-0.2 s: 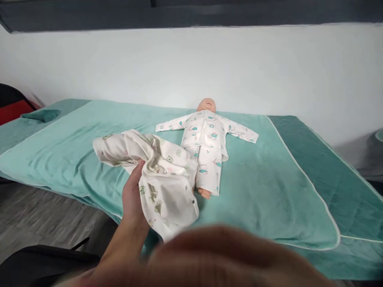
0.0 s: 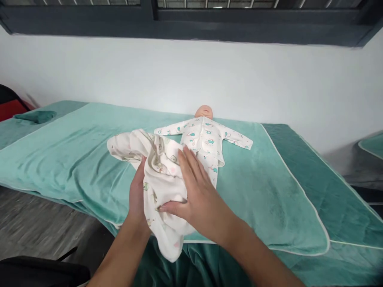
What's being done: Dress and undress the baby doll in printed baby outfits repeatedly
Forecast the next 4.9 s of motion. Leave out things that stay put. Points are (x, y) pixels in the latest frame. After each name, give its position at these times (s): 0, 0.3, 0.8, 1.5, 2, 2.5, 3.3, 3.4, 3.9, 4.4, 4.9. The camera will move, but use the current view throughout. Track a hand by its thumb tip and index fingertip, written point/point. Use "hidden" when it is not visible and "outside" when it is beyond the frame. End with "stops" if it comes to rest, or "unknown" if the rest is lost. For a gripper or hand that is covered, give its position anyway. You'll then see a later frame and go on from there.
cream baby garment with green print: (160, 179) (173, 159) (255, 176) (247, 149) stops
left hand: (148, 156)/(172, 153) (163, 138)/(174, 135) (170, 139)/(173, 140) (202, 117)/(209, 116) (202, 118)/(208, 117) (200, 119)/(209, 117) (200, 119)/(205, 118) (200, 120)/(205, 120) (200, 125)/(203, 124) stops
right hand: (161, 213)/(174, 151) (175, 179)/(178, 147) (259, 174)/(264, 158) (208, 119)/(206, 114) (209, 119)/(204, 116) (209, 119)/(205, 115) (212, 120)/(207, 115) (212, 121)/(207, 116) (210, 125)/(207, 124) (211, 127)/(205, 127) (212, 127)/(204, 126)

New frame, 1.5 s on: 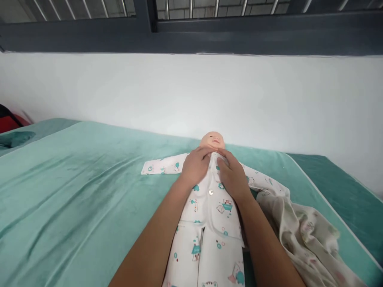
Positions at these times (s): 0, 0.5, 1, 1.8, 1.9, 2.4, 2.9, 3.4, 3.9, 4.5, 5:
left hand: (208, 154)/(219, 151) (209, 154)/(217, 153) (206, 156)/(219, 154) (206, 156)/(214, 156) (206, 158)/(213, 160) (206, 170)/(212, 169) (205, 169)/(212, 168) (204, 168)/(211, 168) (205, 171)/(217, 171) (205, 171)/(212, 172) (209, 176)/(212, 179)
right hand: (218, 157)/(215, 148) (219, 158)/(212, 151) (219, 158)/(213, 149) (224, 160)/(217, 151) (224, 162)/(216, 154) (223, 172)/(217, 169) (225, 174)/(215, 174) (225, 175)/(213, 173) (226, 174)/(215, 168) (218, 174)/(215, 173) (225, 170)/(224, 171)

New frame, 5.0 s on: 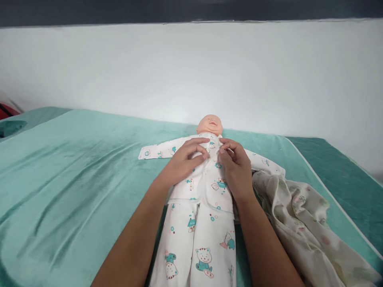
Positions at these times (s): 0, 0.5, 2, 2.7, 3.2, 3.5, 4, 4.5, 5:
white baby shirt with teal print: (206, 170) (206, 173) (209, 173) (222, 171) (171, 163) (176, 166) (242, 173) (244, 168) (171, 169)
left hand: (206, 157)/(208, 159) (208, 173)/(202, 172) (212, 165)/(209, 162) (186, 148)/(191, 143) (148, 150)/(156, 144) (168, 144)/(172, 138) (182, 145)/(184, 139) (169, 140)/(176, 134) (171, 141)/(175, 137)
right hand: (221, 150)/(221, 151) (215, 152)/(213, 166) (219, 156)/(217, 149) (227, 156)/(226, 139) (239, 167)/(231, 148) (253, 171)/(254, 152) (244, 157)/(249, 147) (247, 147)/(238, 145) (181, 145)/(179, 142)

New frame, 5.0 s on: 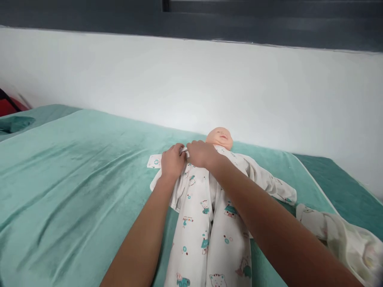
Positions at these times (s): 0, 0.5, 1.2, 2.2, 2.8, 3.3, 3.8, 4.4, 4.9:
baby doll: (215, 169) (217, 169) (240, 168) (218, 170) (218, 170) (213, 167) (203, 165) (196, 167) (206, 171)
white baby shirt with teal print: (180, 179) (179, 180) (195, 181) (180, 180) (250, 191) (254, 195) (254, 195) (255, 195) (252, 205)
left hand: (181, 151)/(185, 146) (180, 150)/(181, 148) (175, 154)/(181, 147) (171, 154)/(173, 149) (245, 168)/(244, 169) (249, 175)/(251, 174) (236, 160)/(239, 159) (234, 160)/(237, 156) (217, 155)/(215, 148)
right hand: (192, 156)/(190, 153) (191, 163)/(188, 162) (209, 147)/(201, 143) (256, 174)/(247, 162) (257, 167)/(251, 164) (260, 168)/(253, 164) (267, 171)/(260, 164) (282, 167)/(285, 161) (255, 161)/(249, 157)

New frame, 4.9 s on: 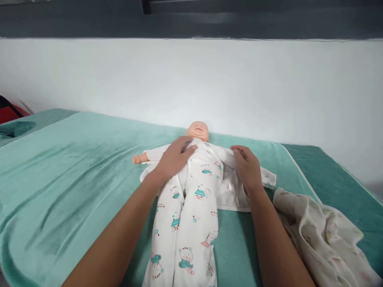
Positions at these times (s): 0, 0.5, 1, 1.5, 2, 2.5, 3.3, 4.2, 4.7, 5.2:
white baby pants with teal print: (186, 209) (175, 209) (172, 241) (177, 251) (183, 232) (180, 244) (171, 286) outside hidden hidden
left hand: (197, 145)/(198, 140) (193, 152)/(190, 149) (175, 158)/(166, 171) (165, 194)/(161, 191) (166, 182)/(166, 181) (165, 195)/(158, 199) outside/(166, 220) outside unknown

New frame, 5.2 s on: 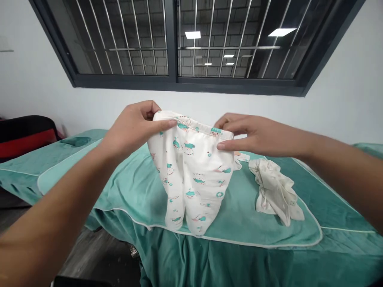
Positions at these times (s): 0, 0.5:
left hand: (174, 122)/(162, 124) (191, 173)/(190, 167)
right hand: (218, 134)/(226, 138) (193, 132)/(190, 136)

